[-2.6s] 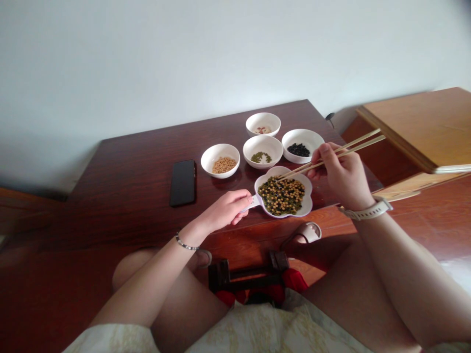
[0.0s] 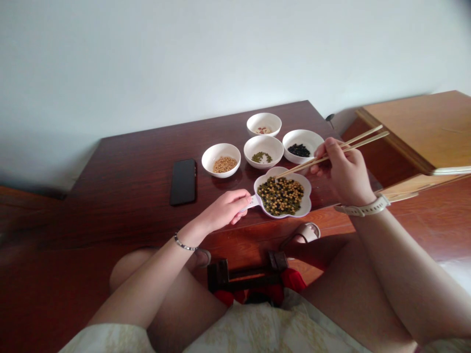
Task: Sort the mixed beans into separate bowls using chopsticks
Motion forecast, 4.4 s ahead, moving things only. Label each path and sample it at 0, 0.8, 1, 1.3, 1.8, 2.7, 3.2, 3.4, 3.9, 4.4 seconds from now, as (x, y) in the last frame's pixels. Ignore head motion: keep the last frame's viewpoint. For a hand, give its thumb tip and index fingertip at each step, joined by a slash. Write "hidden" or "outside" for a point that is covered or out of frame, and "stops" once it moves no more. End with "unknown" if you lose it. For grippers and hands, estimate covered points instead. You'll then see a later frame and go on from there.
pair of wooden chopsticks: (330, 153) (285, 163) (284, 163) (284, 164) (283, 164) (283, 164) (281, 165) (282, 165) (281, 165) (284, 148)
flower-shaped handled dish of mixed beans: (282, 193) (261, 200) stops
left hand: (261, 198)/(246, 210) (239, 204)/(226, 217) (237, 205)/(224, 217) stops
right hand: (324, 132)/(317, 158) (274, 147)/(275, 169) (275, 148)/(276, 168) (277, 148)/(278, 168) (275, 149)/(276, 169) (274, 148)/(275, 169) (274, 148)/(274, 168) (274, 147)/(275, 168) (272, 150)/(273, 170) (282, 125)/(280, 149)

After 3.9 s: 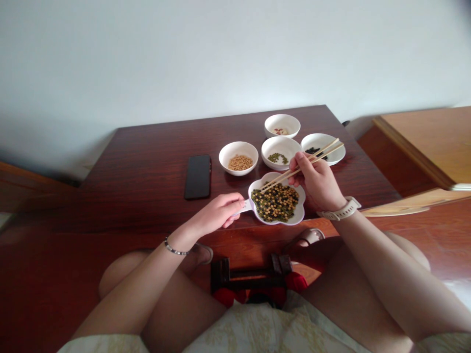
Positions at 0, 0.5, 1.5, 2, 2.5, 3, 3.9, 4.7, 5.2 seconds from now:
pair of wooden chopsticks: (302, 166) (306, 149) (291, 139) (268, 142) (261, 145) stops
right hand: (295, 150)/(291, 171) (309, 125)/(300, 150) (288, 114)/(281, 144) (254, 124)/(257, 151) (247, 130)/(251, 155) stops

